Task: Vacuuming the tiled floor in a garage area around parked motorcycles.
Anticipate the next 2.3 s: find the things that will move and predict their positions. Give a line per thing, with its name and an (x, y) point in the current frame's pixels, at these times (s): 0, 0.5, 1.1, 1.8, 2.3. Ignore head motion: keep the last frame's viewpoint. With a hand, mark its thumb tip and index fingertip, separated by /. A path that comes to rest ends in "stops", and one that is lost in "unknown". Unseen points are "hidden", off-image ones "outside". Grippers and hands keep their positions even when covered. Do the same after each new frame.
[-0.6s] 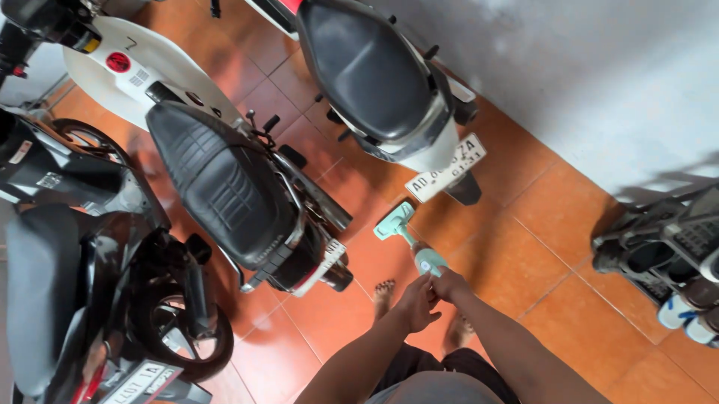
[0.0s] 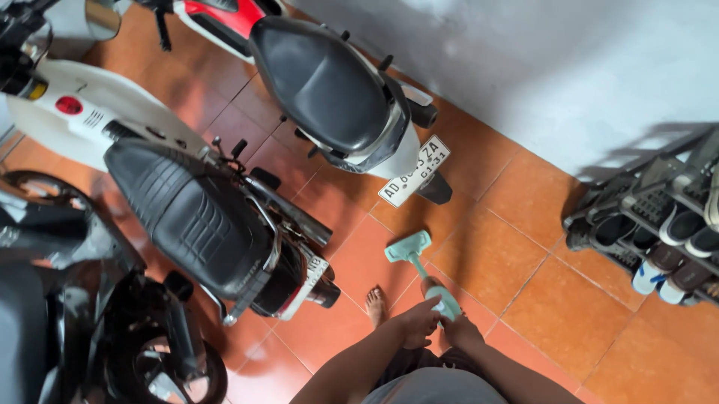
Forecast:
mint green stick vacuum cleaner: (434, 291) (427, 301) (418, 278) (438, 233) (488, 211)
left hand: (438, 293)/(451, 322) (443, 314)/(435, 337) (423, 289)/(409, 291) (430, 248)/(427, 250) (480, 219)/(484, 231)
right hand: (440, 314)/(452, 321) (428, 328)/(422, 341) (407, 282)/(402, 291) (404, 263)/(403, 268) (463, 230)/(456, 234)

